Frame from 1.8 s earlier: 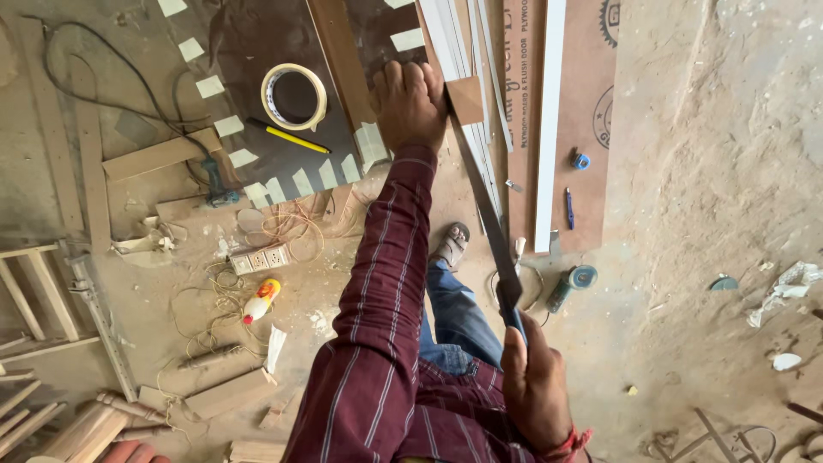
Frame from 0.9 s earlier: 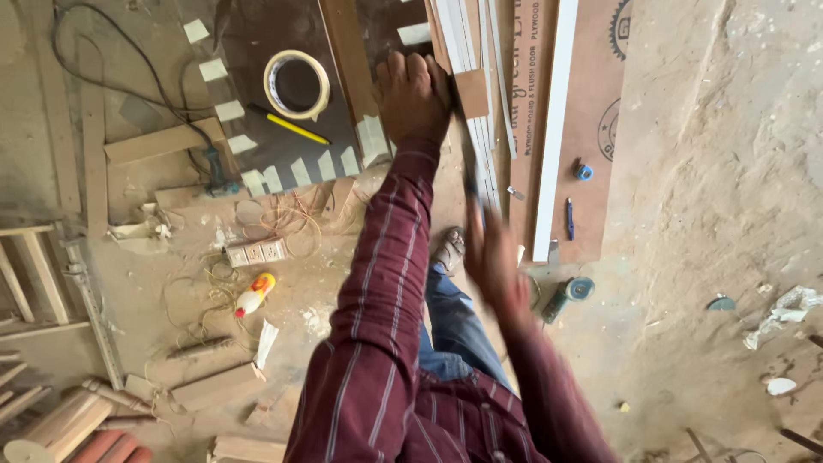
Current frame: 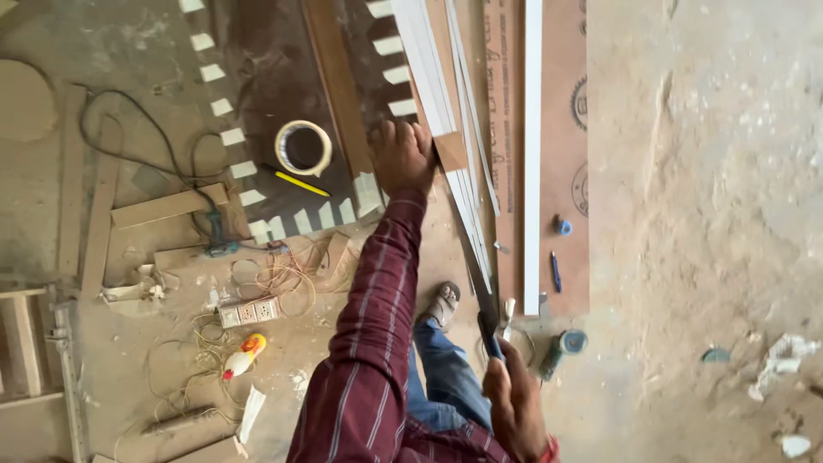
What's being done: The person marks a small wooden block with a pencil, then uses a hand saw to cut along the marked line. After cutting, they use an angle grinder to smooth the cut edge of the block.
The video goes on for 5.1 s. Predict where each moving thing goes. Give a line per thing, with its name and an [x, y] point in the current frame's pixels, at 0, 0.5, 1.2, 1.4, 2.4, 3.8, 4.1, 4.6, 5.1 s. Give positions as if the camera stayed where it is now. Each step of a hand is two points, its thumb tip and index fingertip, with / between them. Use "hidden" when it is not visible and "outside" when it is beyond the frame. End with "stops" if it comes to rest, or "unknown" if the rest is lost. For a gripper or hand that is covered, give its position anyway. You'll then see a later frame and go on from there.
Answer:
hand saw with blue-black handle: [473, 268] [466, 246] [477, 269] [436, 152] [465, 251] [439, 152] [459, 289] [449, 260] [436, 166]
left hand: [419, 123]/[409, 132] [417, 116]/[406, 129] [420, 124]/[407, 127] [417, 122]/[406, 134] [420, 125]/[409, 133] [416, 124]/[408, 136] [418, 128]/[406, 139] [418, 126]/[408, 138] [411, 132]/[402, 148]
right hand: [493, 363]/[490, 348] [486, 327]/[487, 318] [490, 362]/[486, 340] [450, 231]/[452, 224] [483, 342]/[480, 320] [445, 227]/[447, 214] [471, 372]/[472, 354] [457, 333]/[460, 316] [441, 229]/[444, 227]

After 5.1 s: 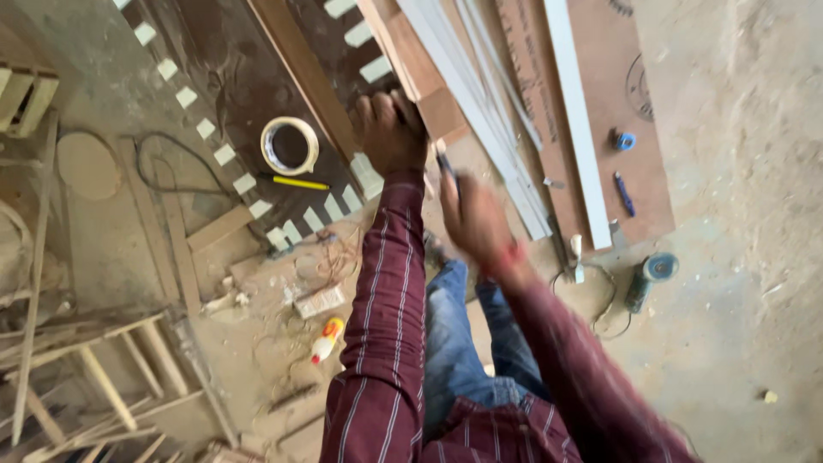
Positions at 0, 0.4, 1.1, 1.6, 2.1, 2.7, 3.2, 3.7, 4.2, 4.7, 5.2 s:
hand saw with blue-black handle: [424, 122] [460, 228] [432, 141] [450, 191] [466, 241] [448, 185] [459, 208] [494, 127] [504, 42] [571, 43] [622, 105]
small square wooden block: [440, 113] [441, 113] [443, 109] [442, 105] [441, 100] [441, 103] [446, 106] [446, 104] [448, 105] [500, 111] [539, 171]
longer flat wooden piece: hidden hidden hidden hidden hidden hidden hidden hidden [403, 116] [416, 113] [427, 132]
left hand: [396, 90]/[392, 111] [397, 92]/[394, 110] [397, 86]/[394, 105] [411, 83]/[397, 103] [403, 79]/[396, 96] [402, 79]/[396, 98] [402, 79]/[395, 96] [402, 79]/[395, 96] [406, 82]/[399, 101] [412, 82]/[403, 100] [459, 138]/[423, 119]
right hand: [447, 192]/[452, 187] [495, 317]/[502, 302] [454, 223]/[463, 216] [472, 277]/[482, 259] [494, 320]/[501, 301] [476, 272]/[480, 260] [483, 287]/[486, 272] [506, 218]/[503, 207] [448, 125]/[494, 105] [497, 130]/[529, 120] [537, 187]/[564, 180]

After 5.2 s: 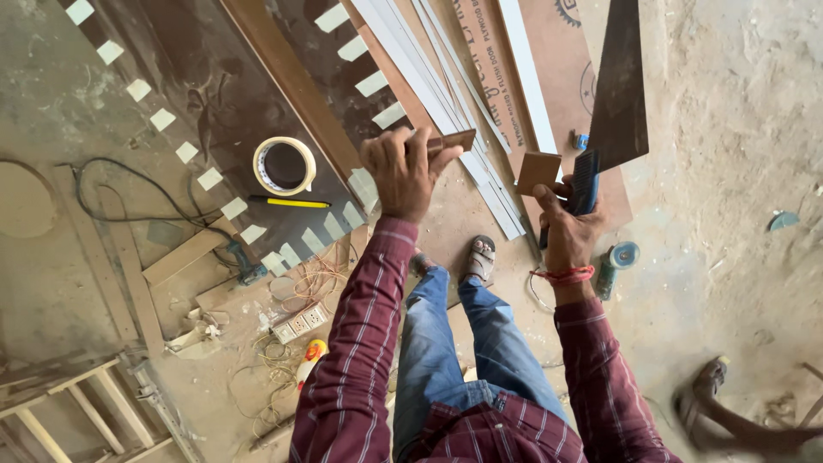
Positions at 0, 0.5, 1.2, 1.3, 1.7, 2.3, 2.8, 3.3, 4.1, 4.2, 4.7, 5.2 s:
hand saw with blue-black handle: [615, 109] [607, 122] [518, 117] [502, 118] [411, 100] [380, 167] [380, 167] [380, 167] hidden hidden hidden hidden
small square wooden block: [539, 174] [534, 191] [462, 207] [447, 205] [364, 214] [383, 247] [406, 242] [397, 233] [394, 223] stops
longer flat wooden piece: [445, 143] [426, 172] [187, 176] stops
left hand: [461, 147]/[424, 130] [443, 177]/[412, 164] [211, 160]/[178, 161] [283, 184]/[254, 168] [353, 217]/[364, 204] [379, 261]/[371, 247] [399, 265]/[396, 254] [395, 253]/[395, 247] [387, 239]/[389, 233] stops
right hand: [540, 189]/[562, 181] [541, 207]/[557, 196] [472, 221]/[482, 206] [455, 218]/[468, 201] [415, 160]/[408, 161] [383, 160]/[405, 124] [401, 253]/[405, 233] [394, 238]/[402, 230] [393, 224]/[395, 225] [393, 225]/[393, 221] [393, 224]/[392, 219] [394, 232]/[391, 220]

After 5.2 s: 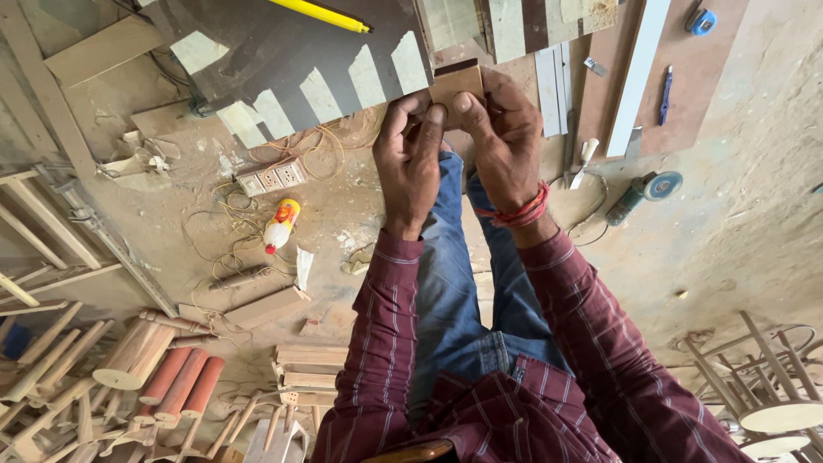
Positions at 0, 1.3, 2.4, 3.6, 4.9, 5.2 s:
small square wooden block: [457, 86] [458, 135] [463, 77] [501, 167] [503, 182] [502, 174]
left hand: [437, 112]/[437, 99] [453, 151]/[449, 148] [451, 105]/[441, 89] [516, 176]/[494, 148] [516, 185]/[506, 163] [512, 176]/[503, 159]
right hand: [464, 99]/[460, 74] [467, 146]/[459, 126] [470, 93]/[462, 67] [534, 167]/[507, 181] [549, 263]/[546, 265] [575, 227]/[579, 230]

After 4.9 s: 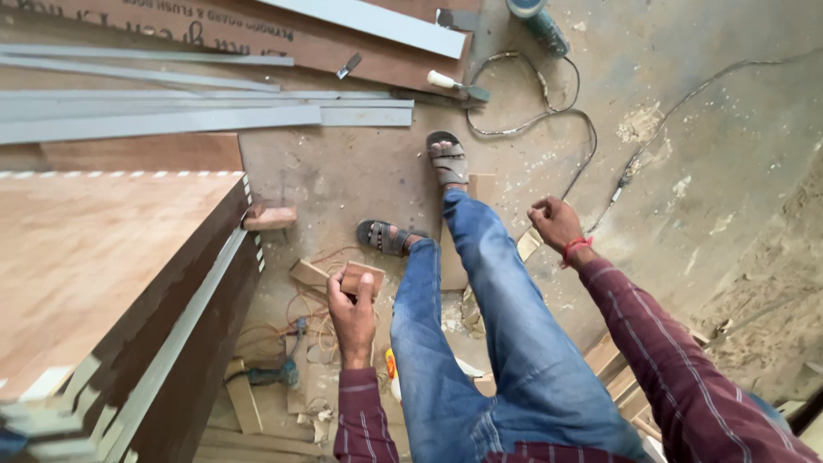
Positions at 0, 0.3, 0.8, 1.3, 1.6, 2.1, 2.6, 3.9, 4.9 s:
small square wooden block: [361, 280] [380, 246] [372, 158] [365, 86] [385, 82] [412, 59] [459, 41] [478, 38] [480, 36]
teal angle grinder: [538, 21] [538, 21] [533, 0] [517, 33] [545, 108] [517, 110] [505, 94] [495, 82] [499, 81]
left hand: [367, 272]/[351, 264] [384, 241]/[370, 236] [375, 154]/[363, 146] [370, 89]/[359, 70] [388, 87]/[380, 68] [411, 64]/[411, 53] [455, 45]/[460, 33] [475, 31]/[487, 18] [479, 30]/[489, 17]
right hand: [526, 206]/[533, 204] [523, 131]/[534, 121] [529, 34]/[544, 0] [507, 56]/[512, 50] [525, 130]/[526, 110] [505, 136]/[504, 121] [509, 103]/[492, 106] [500, 69]/[483, 83] [503, 68]/[489, 81]

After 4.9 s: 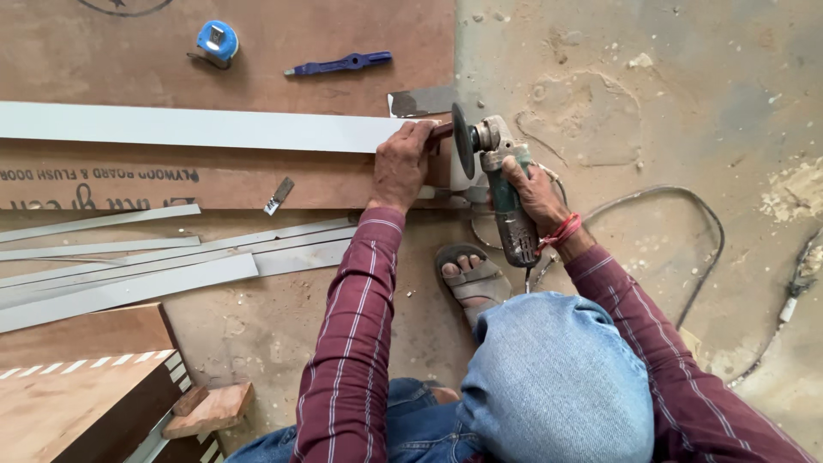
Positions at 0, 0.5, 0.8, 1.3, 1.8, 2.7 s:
small square wooden block: [440, 131] [440, 133] [439, 132] [437, 132] [439, 133] [366, 142]
teal angle grinder: [503, 183] [501, 180] [502, 176] [509, 183] [502, 182] [534, 153]
left hand: [436, 121]/[447, 99] [428, 131]/[447, 101] [436, 124]/[445, 100] [448, 115]/[443, 103] [437, 126]/[442, 107] [370, 146]/[367, 122]
right hand: [508, 160]/[495, 178] [502, 159]/[492, 173] [502, 159]/[493, 173] [508, 168]/[498, 179] [499, 167]/[494, 181] [539, 143]/[518, 139]

